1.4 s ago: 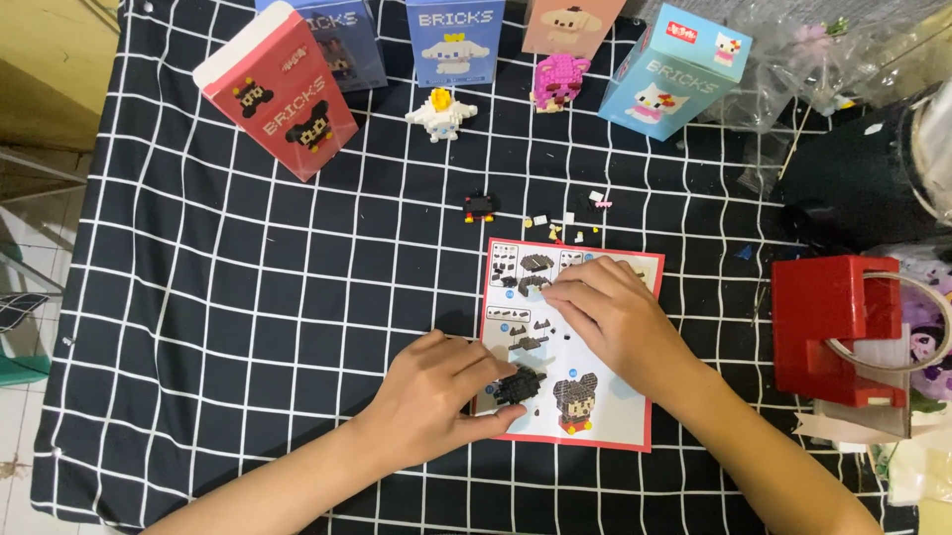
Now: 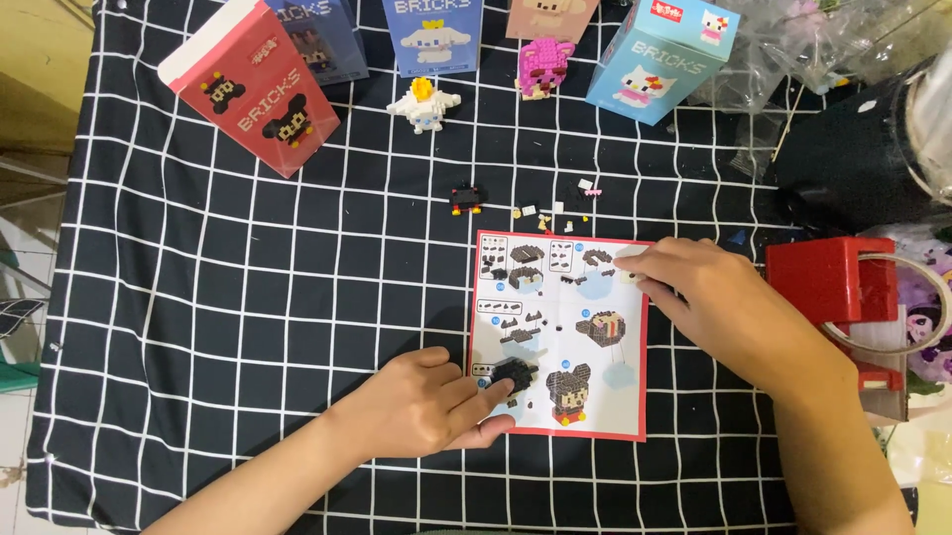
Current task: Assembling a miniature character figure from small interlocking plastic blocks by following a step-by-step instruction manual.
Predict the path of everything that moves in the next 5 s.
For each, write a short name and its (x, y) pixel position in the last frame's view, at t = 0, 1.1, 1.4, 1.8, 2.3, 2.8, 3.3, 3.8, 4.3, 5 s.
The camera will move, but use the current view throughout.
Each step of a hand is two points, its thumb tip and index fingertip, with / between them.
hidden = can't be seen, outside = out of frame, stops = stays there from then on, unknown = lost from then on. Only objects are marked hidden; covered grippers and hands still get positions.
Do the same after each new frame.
left hand: (510, 425)/(504, 385) (510, 420)/(503, 383) (504, 399)/(499, 381) (503, 398)/(498, 382) (503, 398)/(497, 379) (502, 395)/(498, 379) (501, 396)/(499, 380) (494, 387)/(498, 377) (483, 381)/(497, 380) (500, 387)/(505, 375)
right hand: (644, 292)/(620, 268) (551, 299)/(529, 285) (536, 385)/(516, 370) (527, 387)/(514, 368) (531, 390)/(517, 369) (526, 391)/(516, 374) (529, 384)/(521, 374) (542, 364)/(555, 384) (581, 393)/(554, 398) (527, 384)/(512, 364)

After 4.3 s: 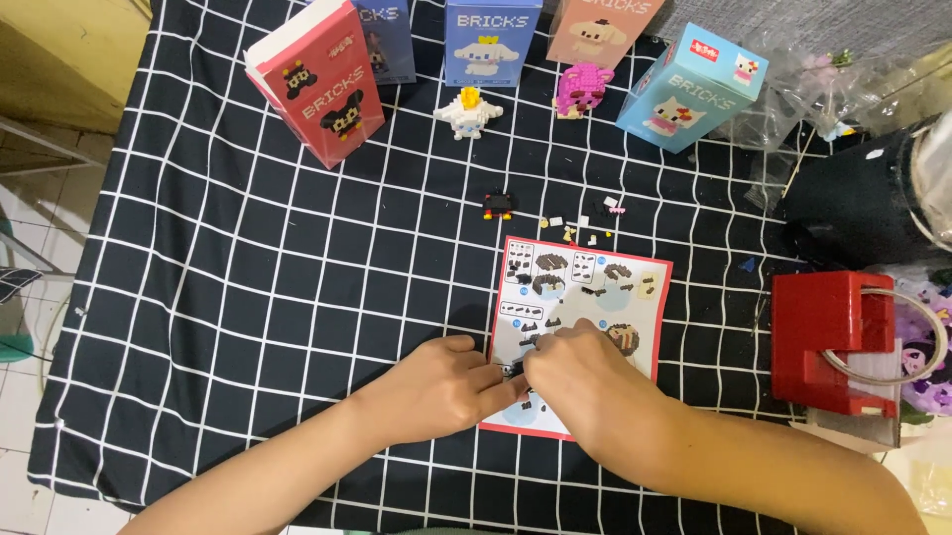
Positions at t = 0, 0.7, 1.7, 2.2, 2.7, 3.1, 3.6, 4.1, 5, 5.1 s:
black brick figure head: (518, 370) (526, 368) (607, 306) (641, 315) (629, 316) (633, 320) (628, 312) (626, 316) (630, 337) (632, 340)
left hand: (503, 380)/(517, 380) (522, 385)/(528, 374) (624, 339)/(592, 296) (632, 352)/(621, 320) (629, 352)/(644, 281) (635, 363)/(645, 287) (632, 348)/(639, 274) (631, 355)/(637, 282) (630, 371)/(650, 309) (635, 375)/(653, 309)
right hand: (592, 401)/(566, 404) (547, 385)/(535, 363) (661, 327)/(668, 339) (647, 338)/(658, 336) (638, 339)/(651, 337) (652, 349)/(663, 352) (644, 344)/(664, 342) (633, 363)/(661, 352) (636, 371)/(674, 317) (631, 376)/(678, 315)

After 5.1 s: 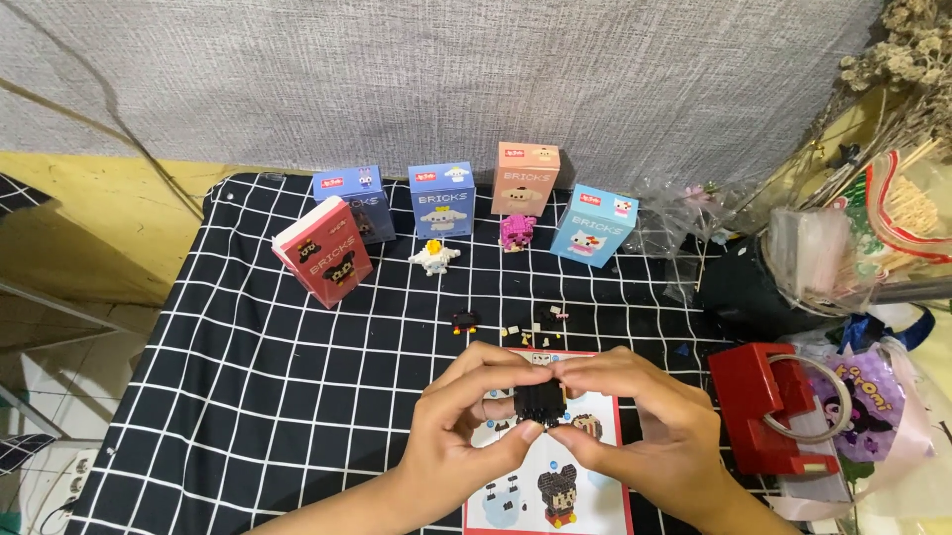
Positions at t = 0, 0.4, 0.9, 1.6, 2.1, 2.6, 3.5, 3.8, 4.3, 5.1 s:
black brick figure head: (538, 401) (541, 404) (535, 398) (548, 381) (552, 376) (549, 370) (547, 406) (557, 440) (575, 459) (571, 468)
left hand: (541, 426)/(544, 375) (542, 432)/(543, 372) (535, 416)/(542, 373) (522, 371)/(543, 355) (546, 404)/(545, 359) (537, 398)/(540, 346) (524, 419)/(541, 383) (526, 428)/(552, 411) (527, 454)/(558, 439) (526, 458)/(561, 439)
right hand: (550, 434)/(566, 379) (549, 431)/(564, 383) (545, 424)/(563, 387) (559, 406)/(550, 363) (558, 400)/(553, 353) (556, 403)/(557, 341) (558, 417)/(559, 382) (568, 450)/(572, 417) (584, 454)/(578, 433) (599, 469)/(588, 449)

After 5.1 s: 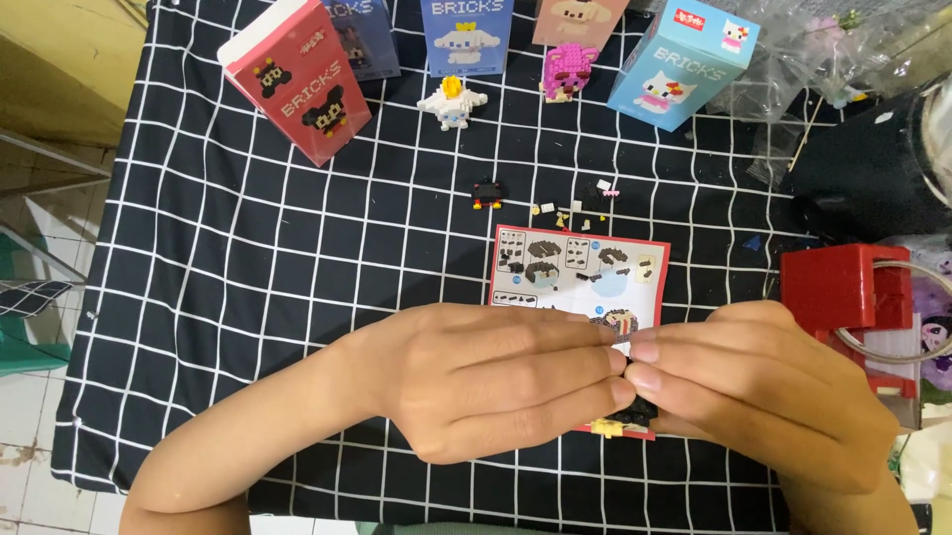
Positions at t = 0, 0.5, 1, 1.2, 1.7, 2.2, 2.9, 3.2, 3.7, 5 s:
black brick figure head: (628, 413) (629, 401) (586, 349) (584, 318) (530, 218) (524, 212) (530, 213) (547, 225) (578, 261) (583, 281)
small black brick: (583, 276) (583, 276) hidden hidden hidden (584, 277) (608, 271) (628, 266) (618, 303) hidden
left hand: (576, 414)/(626, 386) (576, 404)/(623, 385) (586, 415)/(606, 307) (586, 370)/(597, 287) (539, 258)/(532, 182) (533, 252)/(521, 171) (537, 252)/(534, 177) (552, 260)/(560, 190) (579, 303)/(586, 224) (590, 325)/(598, 254)
right hand: (656, 405)/(645, 380) (656, 383)/(629, 371) (650, 366)/(616, 340) (630, 337)/(640, 303) (600, 330)/(588, 319) (595, 277)/(604, 299) (587, 283)/(585, 279) (641, 281)/(631, 259) (632, 307)/(616, 297) (615, 304)/(613, 290)

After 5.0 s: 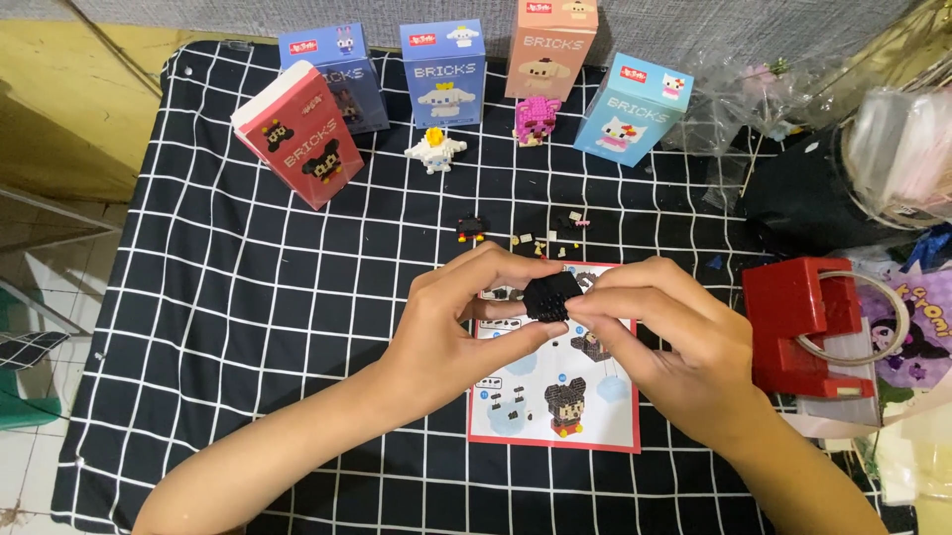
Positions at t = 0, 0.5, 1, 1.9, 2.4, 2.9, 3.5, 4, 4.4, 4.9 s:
black brick figure head: (550, 296) (553, 302) (554, 312) (562, 306) (553, 304) (549, 301) (556, 296) (554, 300) (555, 294) (511, 244)
left hand: (559, 334)/(561, 271) (560, 340)/(562, 276) (563, 345)/(564, 282) (560, 337)/(570, 275) (562, 340)/(559, 281) (554, 325)/(557, 275) (557, 342)/(552, 267) (544, 337)/(543, 275) (544, 330)/(545, 265) (508, 279)/(516, 212)
right hand: (581, 315)/(578, 302) (579, 318)/(583, 294) (583, 335)/(580, 309) (623, 296)/(588, 272) (577, 323)/(572, 278) (567, 313)/(573, 279) (564, 323)/(567, 273) (566, 329)/(572, 276) (566, 324)/(575, 258) (514, 311)/(502, 289)

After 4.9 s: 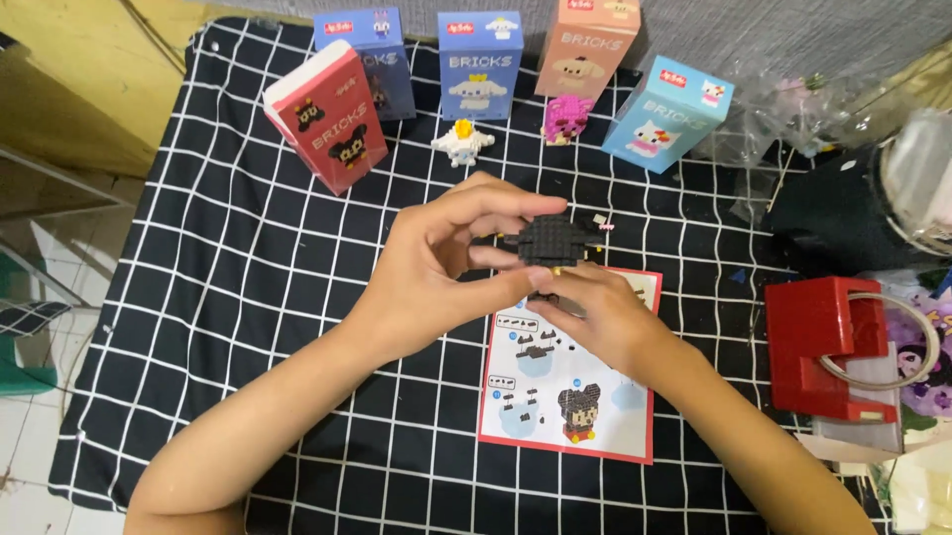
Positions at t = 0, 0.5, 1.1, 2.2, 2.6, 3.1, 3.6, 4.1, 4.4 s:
black brick figure head: (552, 241) (556, 246) (553, 248) (543, 236) (540, 240) (546, 251) (546, 251) (561, 286) (572, 308)
small black brick: hidden hidden hidden (542, 312) (542, 312) (539, 313) (541, 313) (620, 290) (614, 310)
left hand: (545, 276)/(560, 207) (551, 282)/(563, 215) (548, 283)/(565, 218) (534, 265)/(556, 208) (550, 275)/(554, 216) (551, 282)/(561, 227) (557, 286)/(560, 227) (573, 319)/(584, 265) (586, 342)/(597, 290)
right hand: (533, 311)/(522, 288) (522, 303)/(502, 296) (542, 321)/(539, 321) (552, 319)/(545, 313) (555, 311)/(561, 321) (547, 319)/(547, 322) (549, 315)/(545, 321) (651, 300)/(635, 293) (630, 322)/(629, 299)

